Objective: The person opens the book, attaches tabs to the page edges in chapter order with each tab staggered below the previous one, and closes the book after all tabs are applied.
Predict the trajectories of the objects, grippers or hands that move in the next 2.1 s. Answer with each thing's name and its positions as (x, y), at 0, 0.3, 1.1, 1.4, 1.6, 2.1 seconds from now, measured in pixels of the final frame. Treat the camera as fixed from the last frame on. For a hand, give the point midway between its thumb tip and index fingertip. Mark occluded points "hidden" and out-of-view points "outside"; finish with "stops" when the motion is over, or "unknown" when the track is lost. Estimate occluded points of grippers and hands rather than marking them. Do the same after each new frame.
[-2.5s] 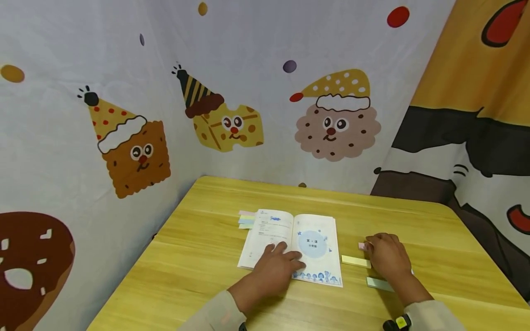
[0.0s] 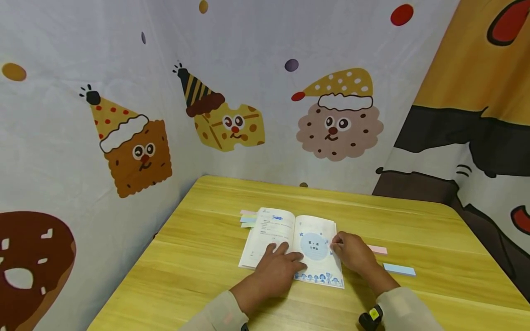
yellow-covered book: (293, 247) (293, 247) (291, 243) (286, 242) (284, 239) (306, 241)
left hand: (302, 271) (301, 272) (291, 269) (290, 263) (303, 262) (277, 234)
right hand: (334, 246) (333, 251) (320, 281) (315, 281) (312, 280) (323, 289)

